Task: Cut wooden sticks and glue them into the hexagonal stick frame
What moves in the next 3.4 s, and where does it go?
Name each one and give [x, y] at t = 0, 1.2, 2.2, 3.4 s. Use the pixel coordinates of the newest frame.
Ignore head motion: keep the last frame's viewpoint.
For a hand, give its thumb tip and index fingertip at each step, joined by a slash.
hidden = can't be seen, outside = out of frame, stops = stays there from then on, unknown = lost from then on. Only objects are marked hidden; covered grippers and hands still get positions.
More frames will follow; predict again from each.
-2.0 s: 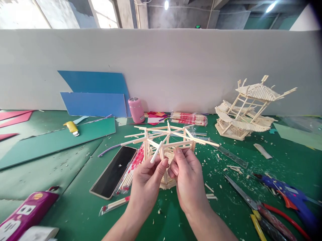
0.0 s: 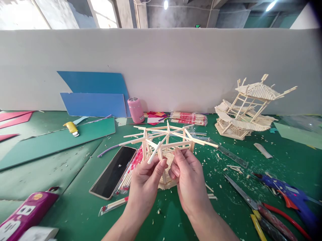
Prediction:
hexagonal wooden stick frame: [168, 150] [162, 148] stops
left hand: [169, 162]/[173, 162] [157, 156]/[161, 153] [159, 156]/[164, 151] [160, 156]/[165, 151]
right hand: [177, 148]/[175, 159] [168, 145]/[165, 150] [164, 141]/[166, 149] [167, 141]/[169, 152]

